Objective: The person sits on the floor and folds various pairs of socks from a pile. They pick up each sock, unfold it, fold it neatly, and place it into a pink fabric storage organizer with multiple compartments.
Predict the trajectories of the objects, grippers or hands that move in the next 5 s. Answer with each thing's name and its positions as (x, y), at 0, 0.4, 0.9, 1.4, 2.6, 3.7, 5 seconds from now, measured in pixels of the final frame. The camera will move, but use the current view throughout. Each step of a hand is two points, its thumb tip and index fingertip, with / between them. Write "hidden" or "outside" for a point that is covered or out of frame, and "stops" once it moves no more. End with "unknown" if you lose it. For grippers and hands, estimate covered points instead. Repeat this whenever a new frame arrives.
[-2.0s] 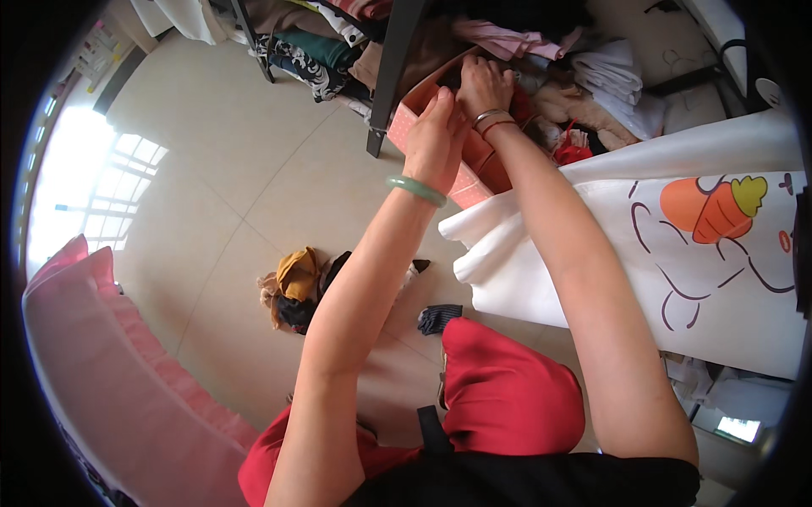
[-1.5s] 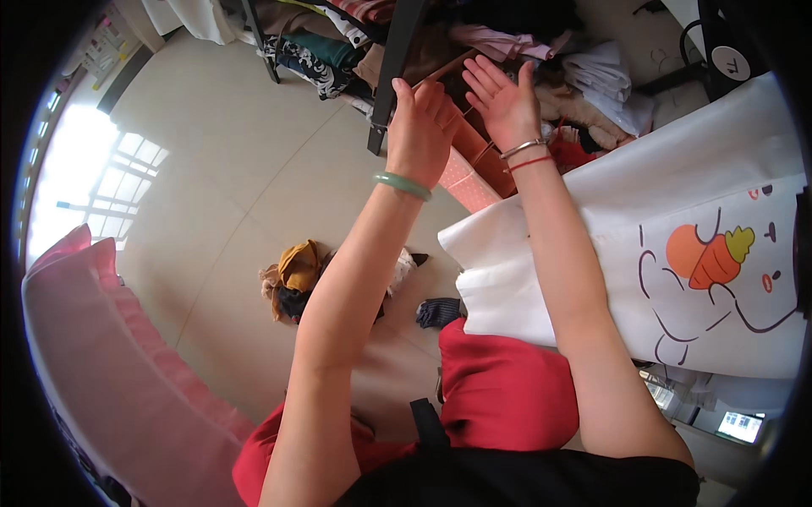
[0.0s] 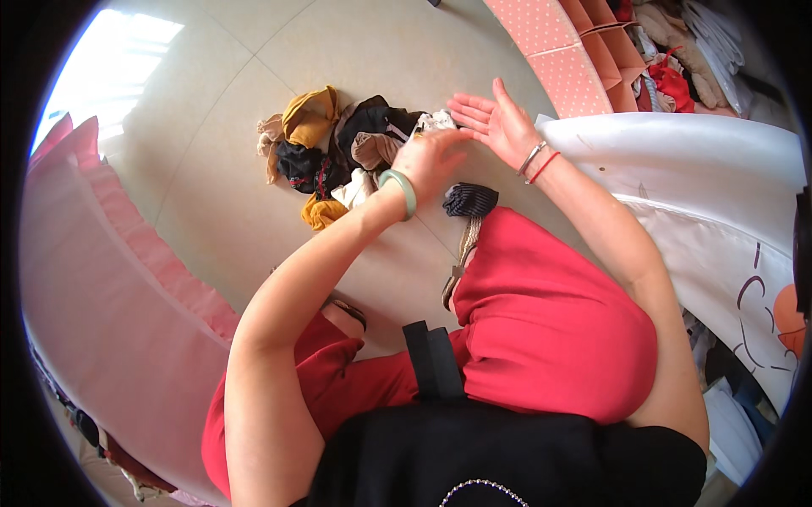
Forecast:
dark striped socks with white cuffs: (471, 199) (483, 203) (435, 131) (406, 89) (402, 93) (408, 86) (412, 73)
left hand: (463, 156)/(463, 137) (473, 218)/(492, 191) (423, 111)/(431, 119) (396, 66)/(392, 81) (364, 86)/(369, 93) (399, 74)/(394, 82) (388, 31)/(413, 53)
right hand: (500, 77)/(457, 97) (494, 88)/(448, 110) (458, 86)/(435, 90) (430, 84)/(411, 74) (415, 62)/(395, 55) (449, 31)/(440, 26) (448, 19)/(454, 21)

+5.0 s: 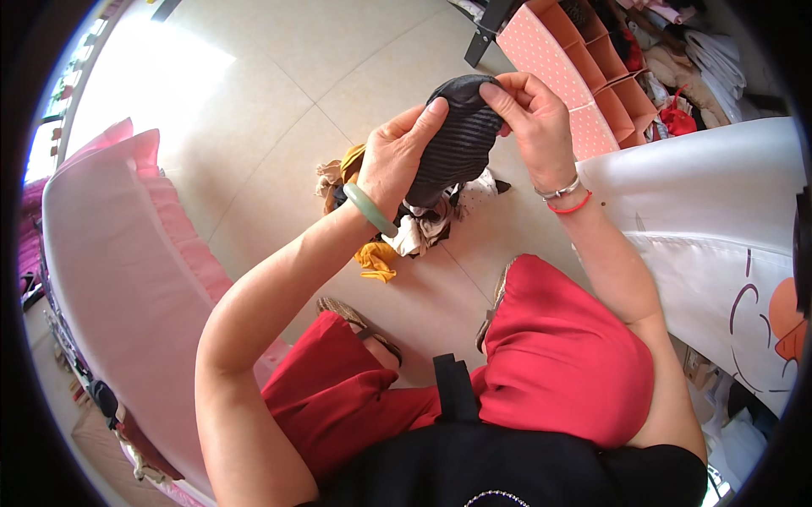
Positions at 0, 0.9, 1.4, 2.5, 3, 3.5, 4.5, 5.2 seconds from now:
dark striped socks with white cuffs: (455, 137) (466, 124) (473, 122) (457, 148) (459, 151) (452, 131) (439, 130) (458, 134)
left hand: (436, 100)/(456, 117) (449, 89)/(468, 115) (459, 87)/(466, 101) (437, 89)/(457, 102) (449, 101)/(467, 116) (445, 87)/(453, 96) (432, 95)/(445, 90) (451, 97)/(462, 99)
right hand: (483, 90)/(488, 89) (488, 91)/(486, 81) (499, 77)/(490, 98) (494, 99)/(477, 79) (491, 111)/(472, 114) (475, 97)/(478, 80) (488, 108)/(468, 96) (491, 100)/(487, 71)

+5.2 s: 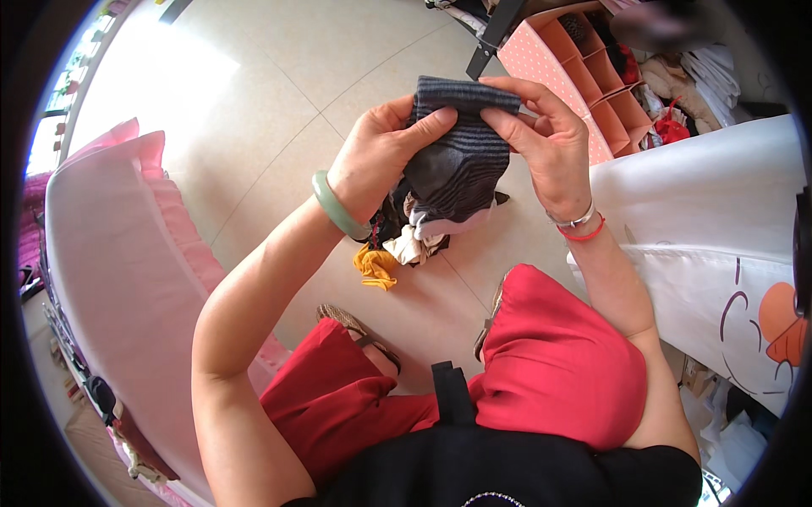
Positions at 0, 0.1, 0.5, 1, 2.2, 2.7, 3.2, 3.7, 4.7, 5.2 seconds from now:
dark striped socks with white cuffs: (461, 146) (461, 146) (452, 138) (467, 150) (475, 155) (463, 135) (460, 144) (459, 146) (460, 133) (453, 120)
left hand: (455, 111)/(464, 112) (455, 106)/(466, 112) (448, 102)/(454, 101) (448, 117)/(456, 110) (456, 116)/(453, 101) (453, 109)/(444, 94) (436, 115)/(450, 119) (443, 115)/(450, 103) (445, 140)/(457, 113) (440, 125)/(449, 86)
right hand: (492, 114)/(488, 86) (492, 117)/(488, 86) (491, 112)/(475, 93) (488, 111)/(482, 91) (483, 117)/(481, 95) (494, 102)/(478, 93) (488, 108)/(477, 87) (485, 120)/(476, 94) (480, 126)/(471, 99) (504, 96)/(466, 105)

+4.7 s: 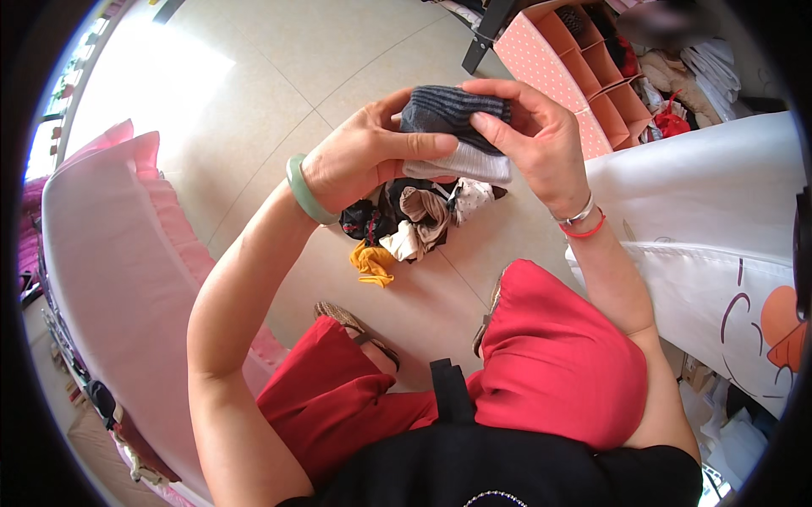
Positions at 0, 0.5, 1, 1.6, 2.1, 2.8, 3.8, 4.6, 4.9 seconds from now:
dark striped socks with white cuffs: (457, 127) (449, 114) (457, 116) (499, 81) (506, 121) (590, 66) (597, 36) (585, 36) (579, 40)
left hand: (441, 134)/(453, 107) (436, 119)/(445, 79) (447, 123)/(453, 100) (503, 113)/(478, 81) (514, 110)/(515, 64) (549, 47)/(549, 52) (553, 51)/(562, 49) (561, 52)/(568, 44) (552, 58)/(554, 57)
right hand: (477, 119)/(468, 92) (501, 89)/(462, 98) (482, 120)/(469, 81) (508, 79)/(483, 60) (495, 137)/(485, 112) (591, 67)/(599, 46) (592, 24)/(594, 24) (579, 46)/(588, 27) (576, 52)/(579, 30)

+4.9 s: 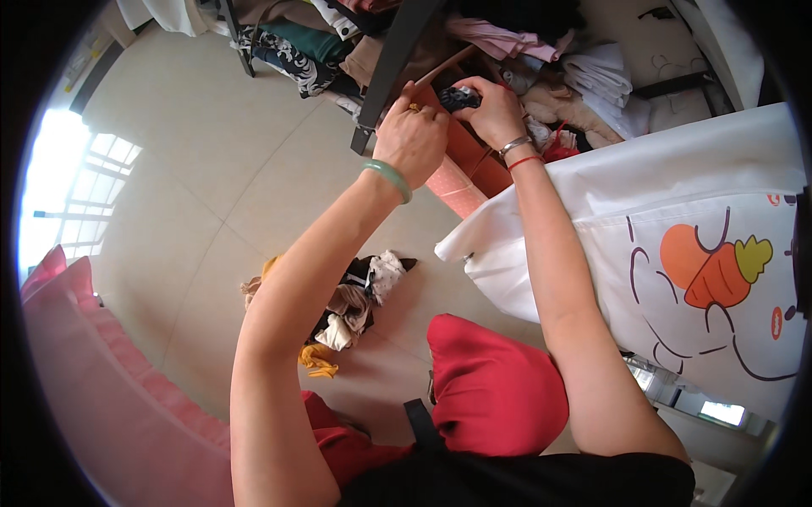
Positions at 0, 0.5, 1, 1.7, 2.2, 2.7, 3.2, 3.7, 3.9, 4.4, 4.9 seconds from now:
white patterned socks: (386, 273) (386, 273) (386, 273) (386, 273) (386, 273) (386, 273) (386, 273) (386, 273) (386, 273) (386, 273) (393, 251)
left hand: (432, 131)/(434, 128) (433, 127)/(446, 111) (437, 123)/(445, 106) (442, 132)/(448, 110) (450, 129)/(449, 100) (316, 141)/(375, 132) (303, 239)/(344, 234) (328, 262)/(354, 263) (326, 272)/(351, 272) (321, 266)/(345, 265) (349, 289)/(355, 282)
right hand: (456, 112)/(457, 88) (474, 104)/(471, 87) (467, 106)/(472, 96) (460, 97)/(473, 89) (463, 93)/(471, 91) (525, 134)/(455, 112) (430, 198)/(377, 205) (414, 224)/(378, 232) (412, 227)/(382, 233) (393, 289)/(372, 259) (398, 259)/(405, 237)

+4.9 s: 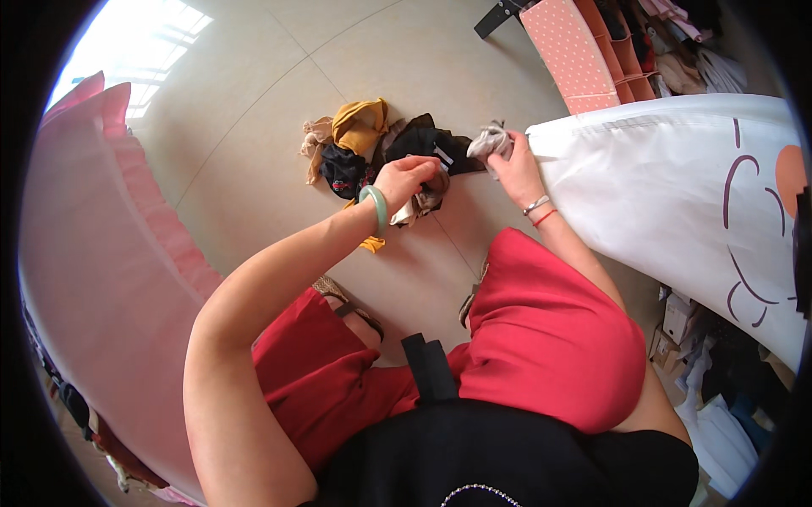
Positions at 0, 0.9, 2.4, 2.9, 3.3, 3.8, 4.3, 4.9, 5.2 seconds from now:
white patterned socks: (488, 143) (466, 115) (481, 124) stops
white curtain with rabbit and carrot print: (698, 194) (687, 185) (746, 291) (716, 237) stops
black socks with red and teal details: (344, 170) (344, 170) (344, 170) (344, 170) (344, 170) (344, 170) (344, 170) (355, 142) (359, 125)
left hand: (432, 162)/(437, 160) (417, 140)/(416, 127) (612, 252)/(622, 236) (486, 141)/(491, 138) (439, 151)/(446, 130) (366, 240)/(406, 221) (369, 190)/(411, 187) (352, 153)/(358, 139) (353, 91)/(367, 96)
right hand: (490, 153)/(503, 135) (455, 115)/(473, 90) outside outside (537, 33)/(491, 42) (462, 78)/(424, 107) (471, 59)/(438, 83) (482, 52)/(446, 77) (431, 75)/(411, 89)

